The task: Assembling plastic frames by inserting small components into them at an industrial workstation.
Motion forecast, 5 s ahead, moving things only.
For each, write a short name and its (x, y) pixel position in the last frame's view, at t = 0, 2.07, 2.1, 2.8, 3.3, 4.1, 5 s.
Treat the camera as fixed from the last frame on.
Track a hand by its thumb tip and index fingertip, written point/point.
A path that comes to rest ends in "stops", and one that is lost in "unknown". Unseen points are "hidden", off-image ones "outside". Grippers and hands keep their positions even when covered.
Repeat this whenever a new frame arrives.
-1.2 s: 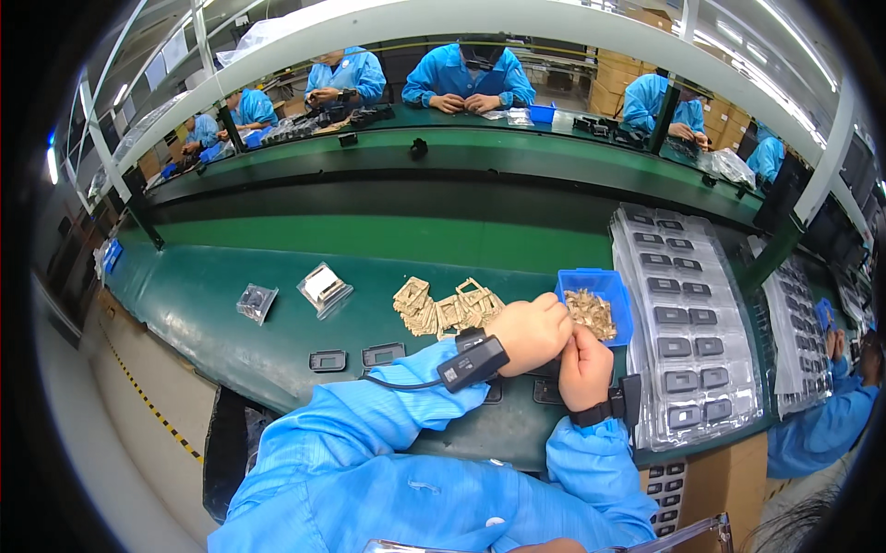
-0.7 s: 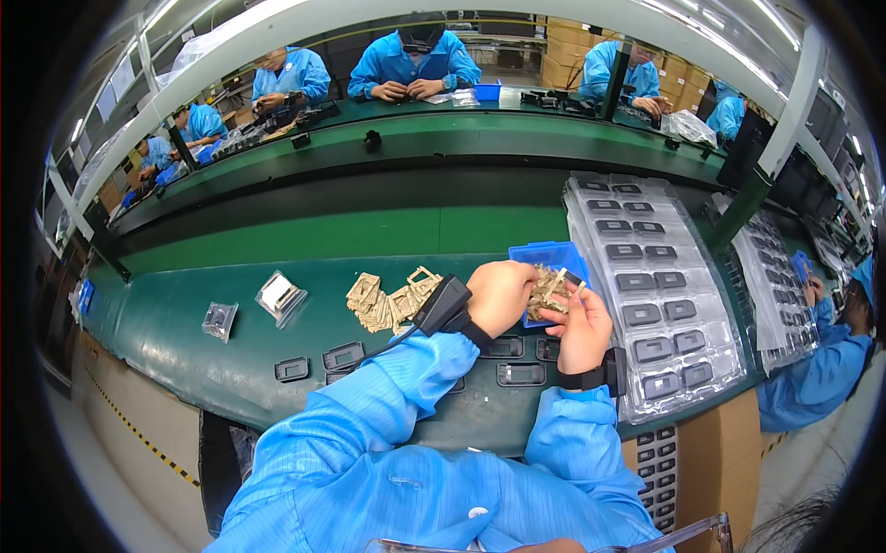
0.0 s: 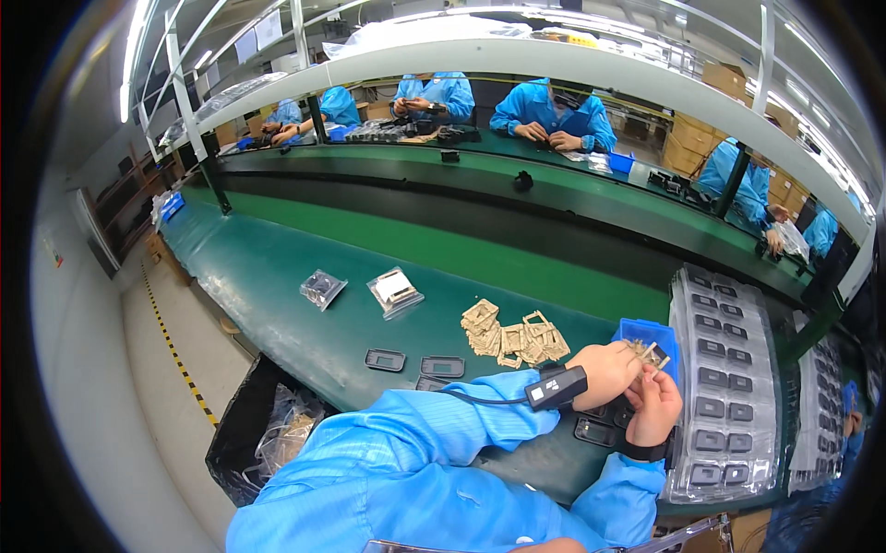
thin black adhesive gasket: (647, 357) (625, 371) (619, 373) (522, 451) (531, 447) (527, 433) (528, 433)
left hand: (623, 384)/(630, 369) (606, 386)/(628, 379) (599, 391)/(620, 383) (502, 467)/(514, 450) (509, 460)/(517, 443) (505, 449)/(524, 412) (504, 448)/(522, 439)
right hand: (651, 371)/(645, 367) (618, 381)/(612, 387) (612, 384)/(607, 389) (515, 470)/(514, 454) (525, 472)/(543, 453) (532, 451)/(541, 418) (538, 447)/(541, 418)

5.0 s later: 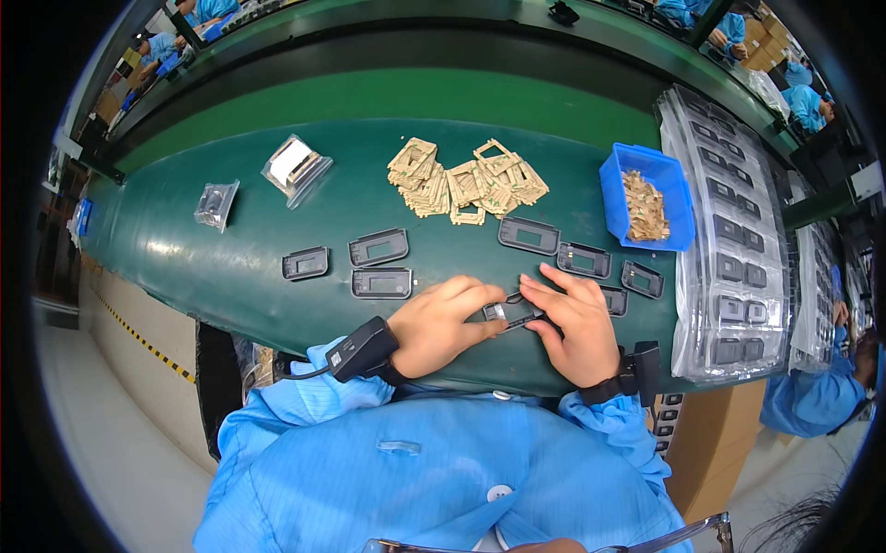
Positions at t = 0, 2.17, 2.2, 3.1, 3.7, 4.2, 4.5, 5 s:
dark gray plastic frame: (514, 312) (514, 270) stops
thin black adhesive gasket: hidden hidden hidden (621, 213) (646, 215) (660, 217) (663, 213) (656, 211)
left hand: (488, 338)/(508, 322) (477, 214)/(486, 194) (472, 208)/(480, 184) (605, 239)/(630, 218) (631, 227)/(644, 210) (629, 183)/(627, 177) (637, 215)/(648, 204) (643, 212)/(646, 204)
right hand: (529, 327)/(527, 290) (592, 196)/(595, 195) (572, 202)/(575, 199) (622, 223)/(606, 206) (643, 217)/(633, 213) (674, 222)/(662, 216) (674, 217)/(667, 216) (657, 220)/(662, 203)

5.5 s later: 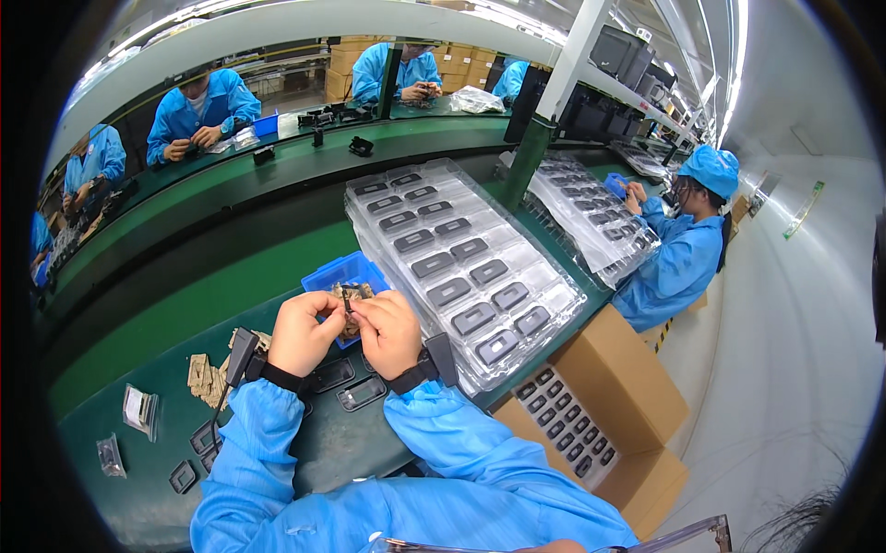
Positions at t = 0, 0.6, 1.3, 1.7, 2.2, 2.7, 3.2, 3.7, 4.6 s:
dark gray plastic frame: hidden hidden hidden (289, 383) (323, 462) (326, 462) stops
thin black adhesive gasket: (347, 306) (365, 302) (312, 390) (333, 400) (343, 446) (328, 462) stops
left hand: (339, 313)/(339, 311) (346, 309)/(344, 288) (299, 408)/(305, 388) (279, 396)/(282, 367) (321, 484)/(310, 451) (326, 488)/(318, 462) (320, 489)/(315, 463) (347, 490)/(339, 476) (319, 451)/(318, 439)
right hand: (357, 315)/(352, 301) (383, 299)/(381, 297) (336, 407)/(326, 388) (344, 414)/(338, 386) (360, 454)/(347, 429) (349, 471)/(327, 449) (353, 472)/(325, 447) (348, 446)/(333, 428) (333, 439)/(338, 437)

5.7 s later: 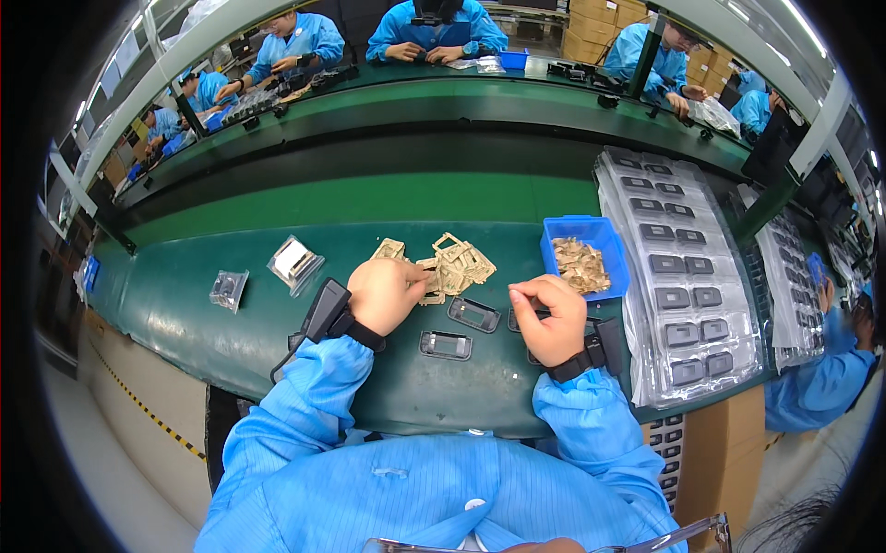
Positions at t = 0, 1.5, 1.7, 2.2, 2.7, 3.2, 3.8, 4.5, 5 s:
dark gray plastic frame: (361, 340) (361, 340) (361, 340) (361, 340) (361, 340) (361, 340) (361, 340) (458, 399) (465, 398)
thin black adhesive gasket: hidden (594, 263) (593, 263) (585, 260) (595, 255) (486, 374) (456, 380) (471, 391) (467, 398)
left hand: (421, 283)/(420, 278) (569, 276)/(573, 266) (569, 286)/(571, 277) (570, 254)/(566, 250) (566, 250)/(571, 229) (471, 391)/(473, 365) (398, 390)/(386, 341) (438, 416)/(437, 381) (445, 418)/(455, 384)
right hand: (515, 294)/(516, 291) (606, 259)/(600, 259) (603, 257)/(596, 259) (595, 262)/(598, 250) (609, 260)/(611, 250) (488, 393)/(498, 359) (469, 405)/(476, 369) (488, 405)/(489, 381) (488, 412)/(486, 388)

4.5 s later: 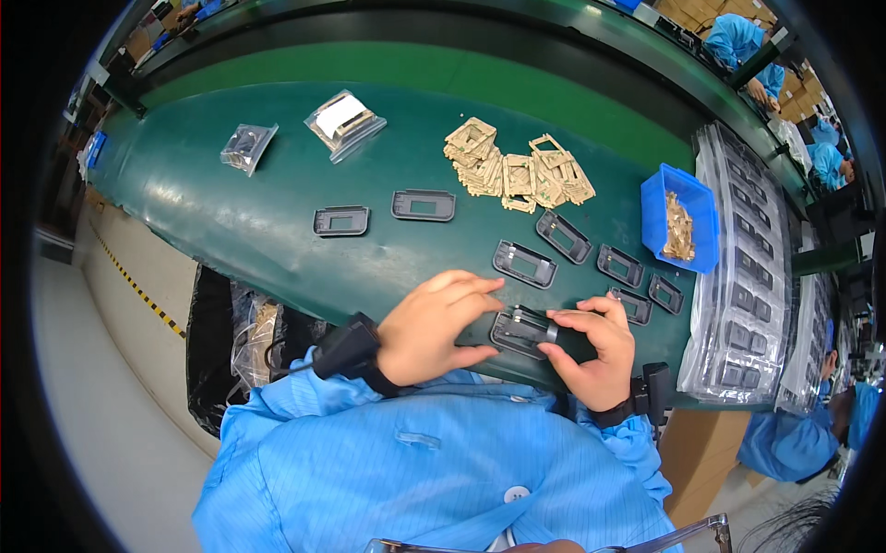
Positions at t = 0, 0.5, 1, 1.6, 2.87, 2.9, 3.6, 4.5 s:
dark gray plastic frame: (521, 335) (524, 334) (524, 330) (523, 329) (522, 341) (528, 336) (507, 244) hidden
left hand: (488, 348)/(501, 307) (494, 352)/(520, 315) (493, 348)/(512, 319) (479, 347)/(510, 335) (524, 315)/(534, 301) (529, 318)/(541, 305) (492, 196)/(498, 186) (642, 245)/(668, 233)
right hand: (546, 348)/(559, 322) (542, 355)/(551, 328) (541, 352)/(550, 317) (540, 351)/(546, 316) (548, 317)/(557, 307) (556, 316)/(570, 303) (656, 215)/(660, 218) (668, 219)/(653, 201)

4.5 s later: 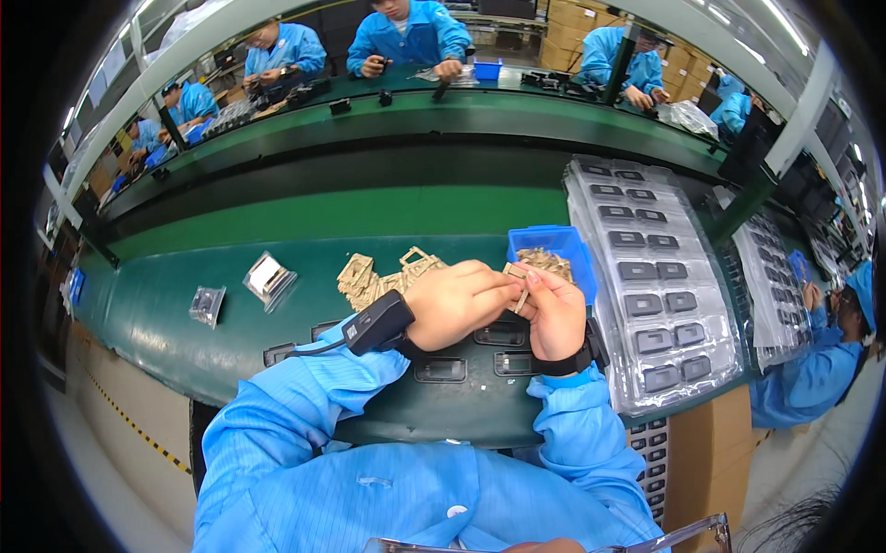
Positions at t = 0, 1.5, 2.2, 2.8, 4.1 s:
thin black adhesive gasket: (519, 286) (574, 259) (563, 260) (579, 262) (410, 421)
left hand: (500, 310)/(517, 291) (532, 264)/(529, 259) (537, 280)/(538, 268) (532, 266)/(530, 258) (389, 421)/(391, 405)
right hand: (531, 276)/(514, 266) (584, 266)/(582, 269) (579, 264)/(571, 261) (580, 269)/(578, 257) (429, 428)/(422, 391)

